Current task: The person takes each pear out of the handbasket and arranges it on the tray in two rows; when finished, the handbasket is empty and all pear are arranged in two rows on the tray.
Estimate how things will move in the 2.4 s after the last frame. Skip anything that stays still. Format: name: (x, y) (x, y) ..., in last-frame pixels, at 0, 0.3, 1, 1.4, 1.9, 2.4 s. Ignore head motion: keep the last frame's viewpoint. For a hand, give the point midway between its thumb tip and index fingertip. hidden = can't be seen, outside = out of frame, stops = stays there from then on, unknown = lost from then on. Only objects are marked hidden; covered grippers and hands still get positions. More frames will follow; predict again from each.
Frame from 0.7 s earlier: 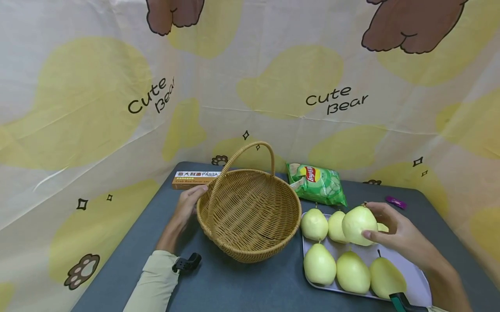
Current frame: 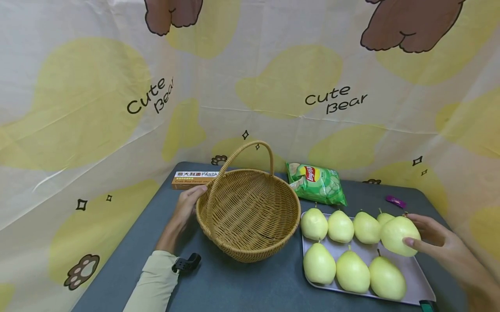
pale yellow-green pear: (400, 236) (412, 244) (419, 264) (418, 272) (418, 272) hidden
right hand: (403, 226) (413, 234) (418, 253) (416, 258) (415, 260) unknown

